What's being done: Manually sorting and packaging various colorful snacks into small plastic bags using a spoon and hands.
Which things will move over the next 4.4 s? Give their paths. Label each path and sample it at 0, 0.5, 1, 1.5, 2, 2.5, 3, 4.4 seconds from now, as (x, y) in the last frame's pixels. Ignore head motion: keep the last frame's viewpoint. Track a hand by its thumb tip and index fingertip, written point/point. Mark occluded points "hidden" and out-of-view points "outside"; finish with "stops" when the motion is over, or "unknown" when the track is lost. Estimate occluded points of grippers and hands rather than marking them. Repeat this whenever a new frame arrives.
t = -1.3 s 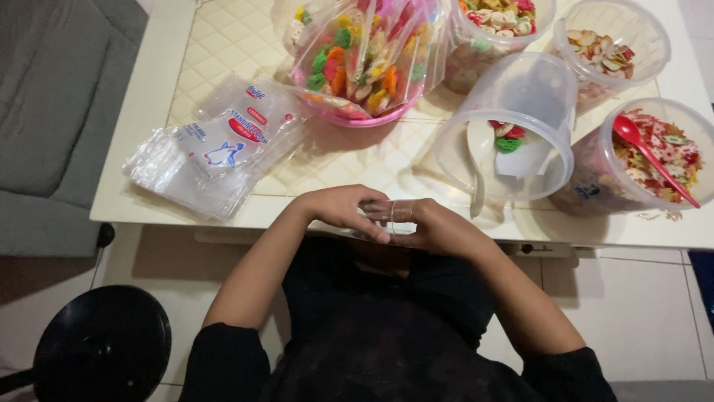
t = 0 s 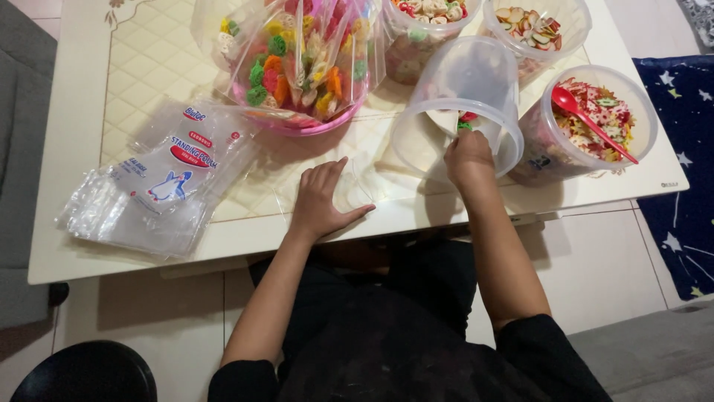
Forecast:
white plastic spoon: (448, 124) (448, 130) (460, 134) (446, 156) (440, 154) (433, 166) (392, 176) (429, 160)
round red cracker: hidden (447, 117) (451, 126) (439, 146) (428, 137) (414, 152) (347, 199) (335, 202)
round cream cracker: hidden hidden hidden hidden hidden (441, 143) (441, 143) (412, 151)
right hand: (457, 143)/(459, 140) (461, 151)/(464, 147) (471, 155)/(473, 158) (466, 176)/(467, 187) (459, 168)/(461, 169) (455, 179)/(458, 179) (414, 188)/(420, 184) (453, 177)/(458, 175)

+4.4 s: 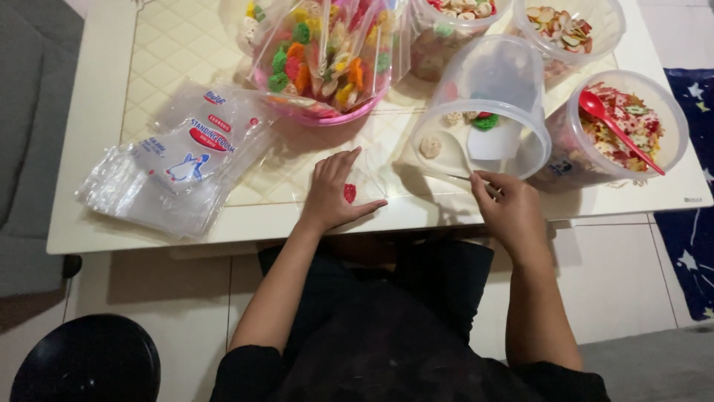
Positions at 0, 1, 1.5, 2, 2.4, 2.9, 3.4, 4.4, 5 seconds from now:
white plastic spoon: (448, 156) (457, 141) (462, 131) (458, 131) (427, 169) (450, 156) (457, 124) (457, 153) (415, 164)
round cream cracker: (431, 146) (362, 190) stops
round cream cracker: (452, 118) (452, 118) (470, 110) (458, 116) (398, 164) (346, 184) (359, 183) (347, 183) (340, 189)
round orange cracker: hidden hidden hidden hidden hidden hidden hidden (453, 137) (372, 178)
right hand: (471, 175)/(475, 174) (470, 154)/(476, 161) (476, 148)/(472, 157) (477, 151)/(477, 152) (450, 185)/(454, 181) (472, 178)/(475, 175) (472, 141)/(468, 148) (477, 173)/(480, 170) (436, 185)/(442, 178)

